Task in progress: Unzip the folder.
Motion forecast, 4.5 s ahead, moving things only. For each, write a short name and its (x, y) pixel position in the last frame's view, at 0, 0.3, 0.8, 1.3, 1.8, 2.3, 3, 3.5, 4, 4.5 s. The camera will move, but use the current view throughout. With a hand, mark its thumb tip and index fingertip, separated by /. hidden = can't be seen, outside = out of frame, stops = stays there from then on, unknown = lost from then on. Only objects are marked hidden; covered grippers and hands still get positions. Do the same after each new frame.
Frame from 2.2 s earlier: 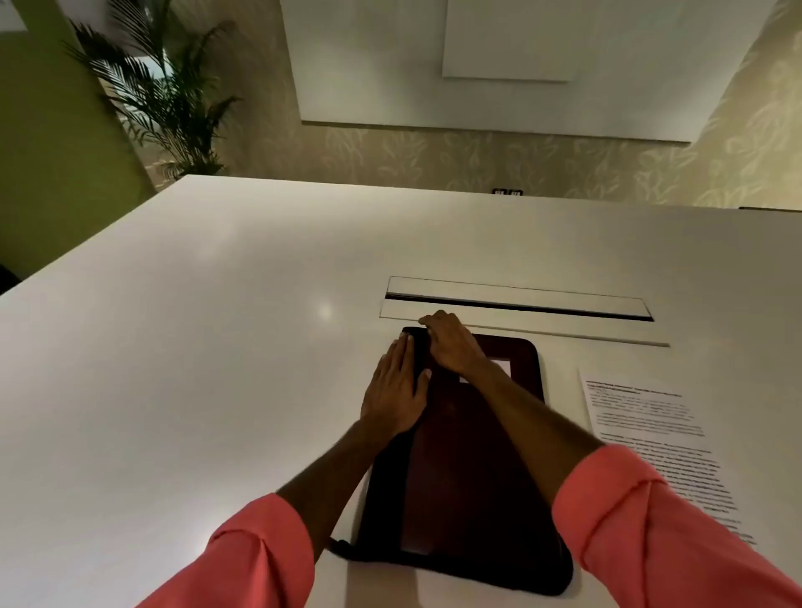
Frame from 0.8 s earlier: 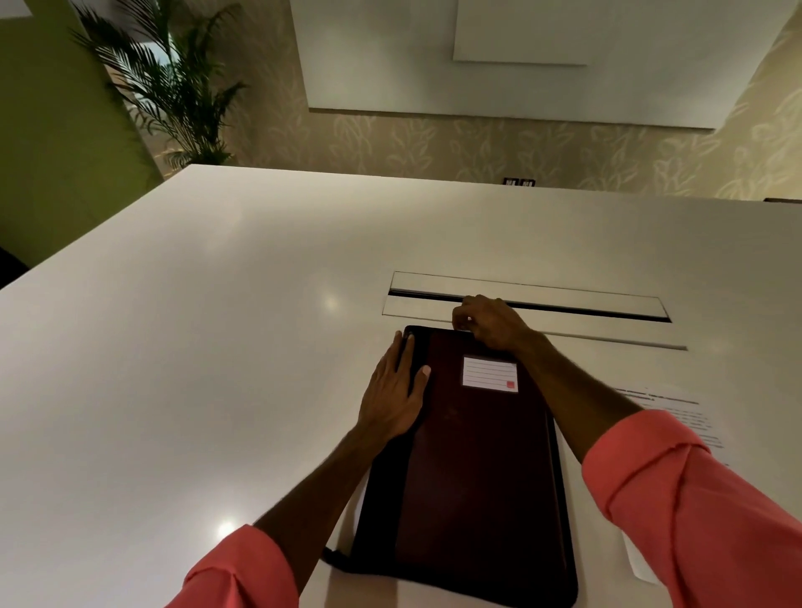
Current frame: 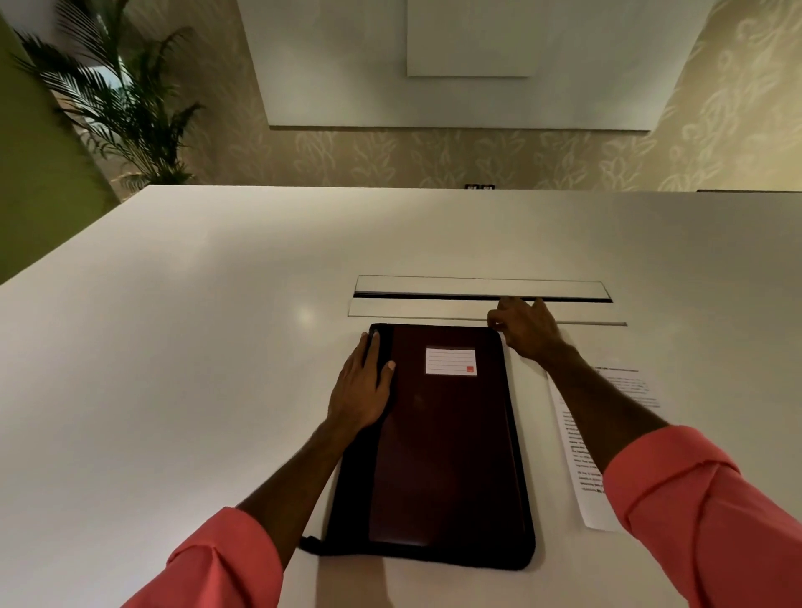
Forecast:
left hand: (390, 361)/(374, 332) (389, 362)/(373, 332) (391, 366)/(373, 339) (394, 430)/(389, 390) (394, 433)/(389, 393) (393, 444)/(381, 401) stops
right hand: (506, 325)/(496, 320) (522, 346)/(512, 339) (522, 387)/(518, 379) (527, 390)/(519, 386) (542, 459)/(535, 458) (548, 561)/(543, 556) (441, 597)/(442, 601) (404, 593)/(404, 592) (331, 586)/(335, 579) (326, 562)/(339, 571)

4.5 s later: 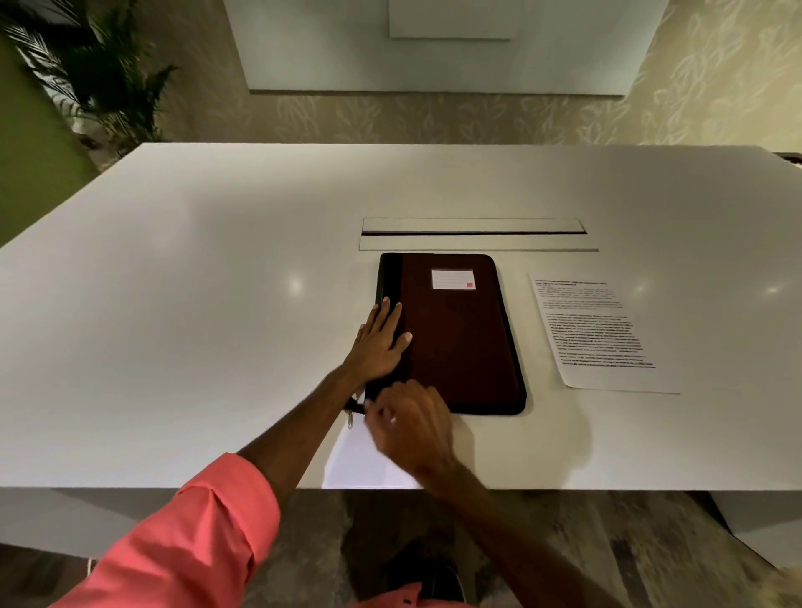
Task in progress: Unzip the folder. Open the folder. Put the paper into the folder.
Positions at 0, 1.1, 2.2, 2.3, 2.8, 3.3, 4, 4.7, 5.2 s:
maroon zip folder: (442, 331) (424, 317) (371, 333) (368, 335) stops
printed sheet of paper: (597, 331) (597, 331) (597, 331) (597, 331) (597, 331) (597, 331) (593, 332) (598, 329) (622, 264)
left hand: (408, 334)/(398, 303) (417, 232)/(407, 218) (271, 302)/(244, 277) (271, 314)/(248, 293) (282, 315)/(253, 299) (433, 292)/(413, 265) (570, 319)/(547, 292) (569, 323)/(549, 294) (578, 249)/(581, 251)
right hand: (371, 403)/(379, 413) (469, 228)/(456, 228) (368, 342)/(373, 312) (368, 343)/(372, 313) (371, 334)/(375, 306) (490, 308)/(496, 283) (629, 324)/(640, 314) (633, 311)/(645, 305) (662, 259)/(659, 255)

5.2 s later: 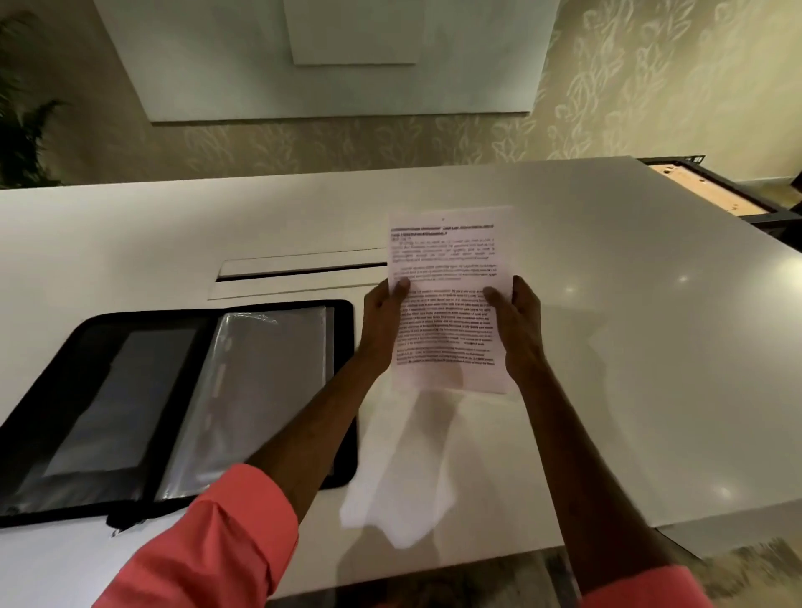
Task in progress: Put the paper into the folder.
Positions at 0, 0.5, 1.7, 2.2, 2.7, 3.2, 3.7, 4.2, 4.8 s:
printed sheet of paper: (450, 301) (456, 287) (253, 278) (243, 271) (298, 205) (276, 195) (258, 219) (267, 246) (273, 252)
left hand: (407, 288)/(416, 288) (411, 303)/(423, 295) (222, 288)/(235, 285) (205, 286)/(223, 292) (233, 321)/(243, 305) (239, 325)/(245, 305) (236, 324)/(244, 305) (236, 316)/(239, 306) (217, 308)/(223, 302)
right hand: (487, 293)/(488, 287) (483, 302)/(483, 293) (295, 259)/(296, 262) (286, 255)/(292, 254) (336, 226)/(336, 221) (314, 221)/(314, 222) (296, 238)/(300, 239) (306, 248)/(310, 247) (310, 249)/(316, 249)

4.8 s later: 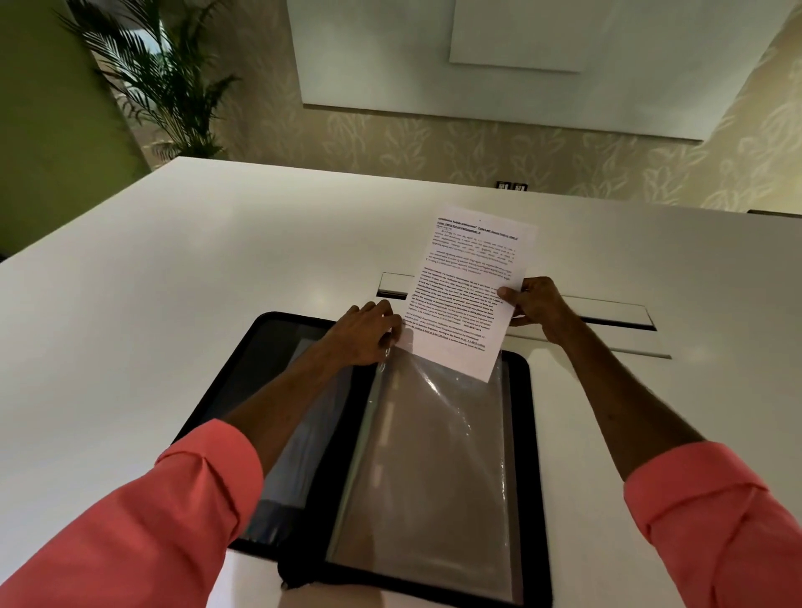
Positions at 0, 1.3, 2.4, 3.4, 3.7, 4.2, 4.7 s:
printed sheet of paper: (464, 291) (440, 353) (432, 404) (428, 464) (426, 467) (408, 475) (408, 475)
left hand: (390, 337)/(395, 330) (420, 349)/(433, 340) (423, 344)/(428, 336) (425, 352)/(429, 343) (426, 355)/(435, 337) (381, 361)/(384, 331) (247, 385)/(242, 361)
right hand: (500, 293)/(501, 290) (472, 339)/(469, 326) (480, 326)/(476, 325) (465, 359)/(471, 353) (476, 354)/(472, 349) (432, 370)/(425, 348) (296, 393)/(309, 363)

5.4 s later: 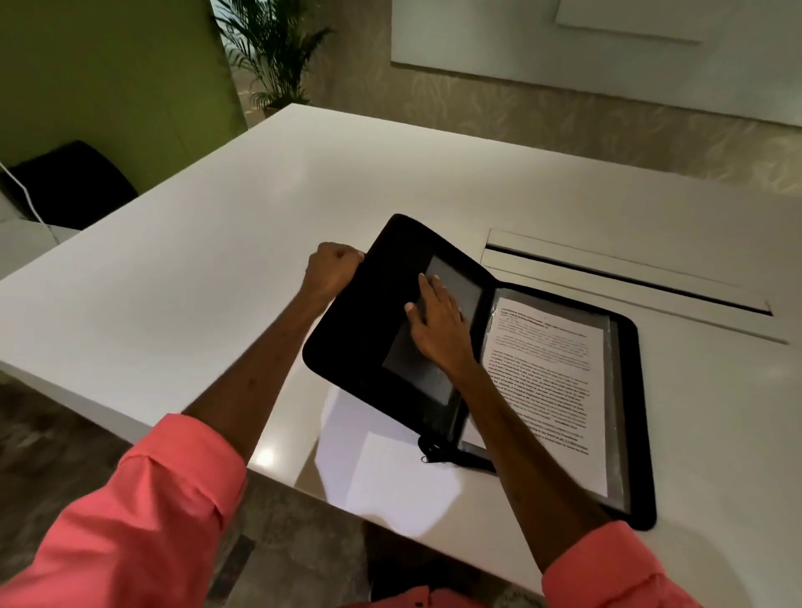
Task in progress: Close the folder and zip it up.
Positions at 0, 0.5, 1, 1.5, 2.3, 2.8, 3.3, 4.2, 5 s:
maroon zip folder: (476, 370) (538, 371) (576, 386) (562, 390) (575, 400) (574, 407) (572, 407) (570, 404) (574, 396)
left hand: (357, 260)/(367, 264) (519, 247)/(537, 215) (613, 366)/(607, 325) (567, 402)/(559, 359) (441, 414)/(479, 413) (431, 455)/(460, 450) (436, 448)/(456, 448) (438, 440)/(439, 438) (558, 421)/(561, 381)
right hand: (410, 303)/(424, 273) (550, 243)/(551, 231) (665, 362)/(671, 353) (618, 403)/(637, 380) (520, 426)/(532, 404) (460, 465)/(468, 481) (449, 462)/(456, 469) (563, 507)/(571, 521) (577, 521)/(586, 532)

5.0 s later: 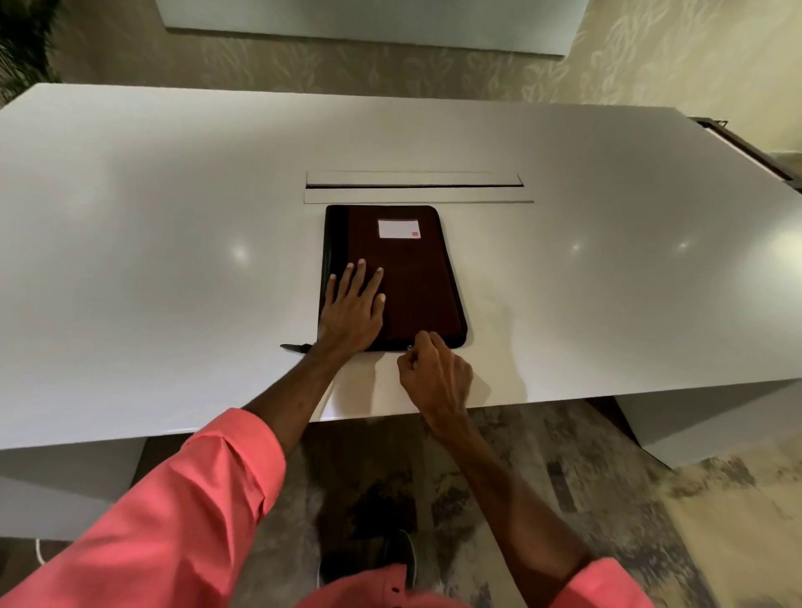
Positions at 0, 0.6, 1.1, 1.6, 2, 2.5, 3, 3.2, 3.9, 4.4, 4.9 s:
maroon zip folder: (390, 275) (392, 278) (393, 277) (395, 279) (391, 281) (391, 285) stops
left hand: (381, 295)/(377, 267) (381, 296)/(376, 268) (381, 300)/(376, 270) (383, 297)/(379, 271) (366, 256)/(364, 257) (363, 241)/(347, 217) stops
right hand: (412, 358)/(419, 361) (481, 341)/(481, 346) (475, 300)/(480, 306) (467, 258)/(470, 265) (459, 251)/(463, 257) (456, 240)/(461, 246) (444, 209)/(444, 212) (431, 200)/(431, 201) (394, 198)/(398, 198) (349, 197)/(350, 198) (336, 194)/(330, 193)

